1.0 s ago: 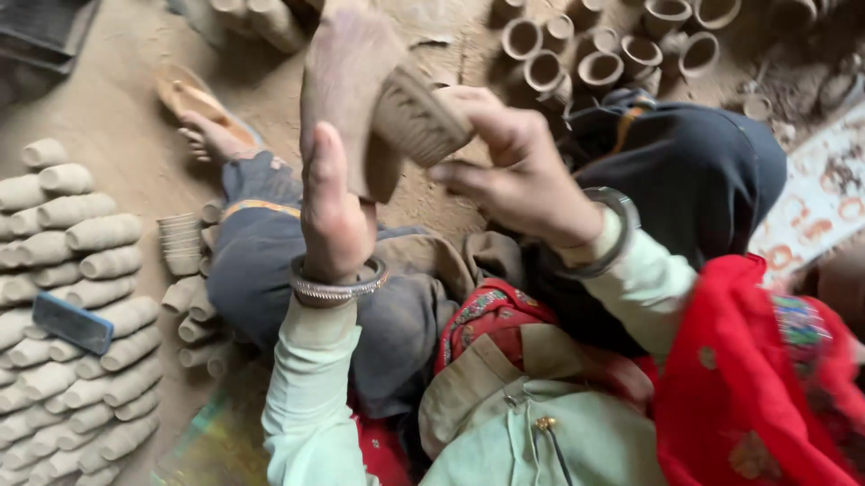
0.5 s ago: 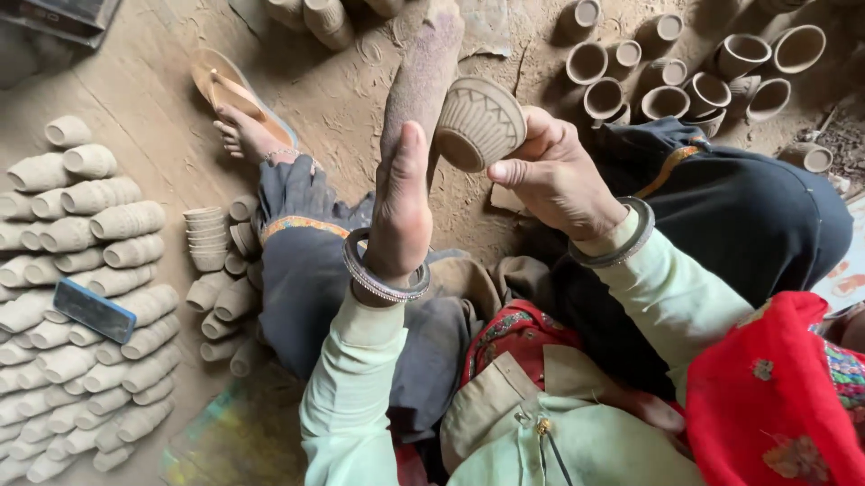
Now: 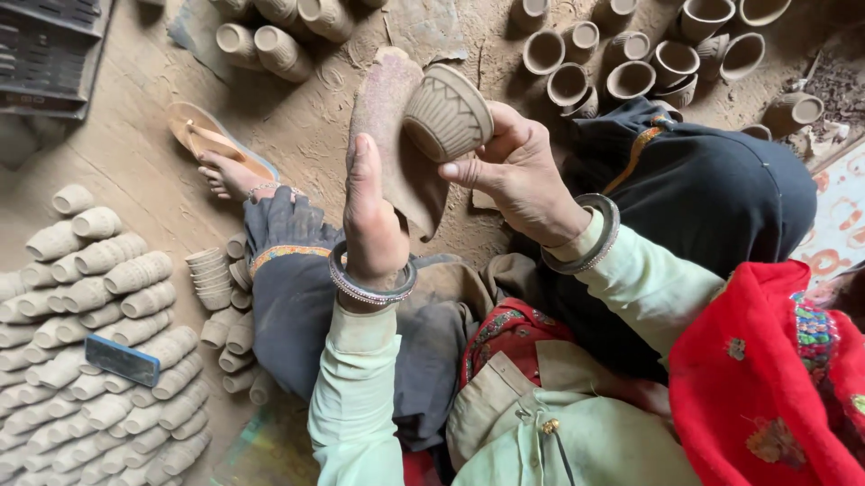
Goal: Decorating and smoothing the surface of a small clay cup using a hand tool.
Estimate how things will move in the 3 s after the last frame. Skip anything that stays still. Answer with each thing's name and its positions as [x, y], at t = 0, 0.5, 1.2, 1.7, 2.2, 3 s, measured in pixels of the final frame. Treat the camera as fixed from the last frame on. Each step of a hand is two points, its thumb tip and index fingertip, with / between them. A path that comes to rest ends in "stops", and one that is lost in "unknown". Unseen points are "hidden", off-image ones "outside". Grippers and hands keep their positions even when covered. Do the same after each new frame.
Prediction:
small patterned clay cup: [447, 113] [448, 146] [486, 132] [481, 143] [475, 153] [462, 178]
worn pinkish-brown sandpaper piece: [395, 132] [399, 140] [408, 132] [453, 144] [417, 120] [463, 111]
left hand: [358, 145]/[382, 101] [360, 138]/[397, 84] [408, 150]/[410, 85] [516, 134]/[469, 63] [420, 139]/[419, 70] [440, 119]/[484, 61]
right hand: [447, 169]/[445, 111] [450, 200]/[439, 146] [480, 184]/[475, 140] [498, 169]/[490, 149] [473, 201]/[464, 161] [481, 214]/[457, 171]

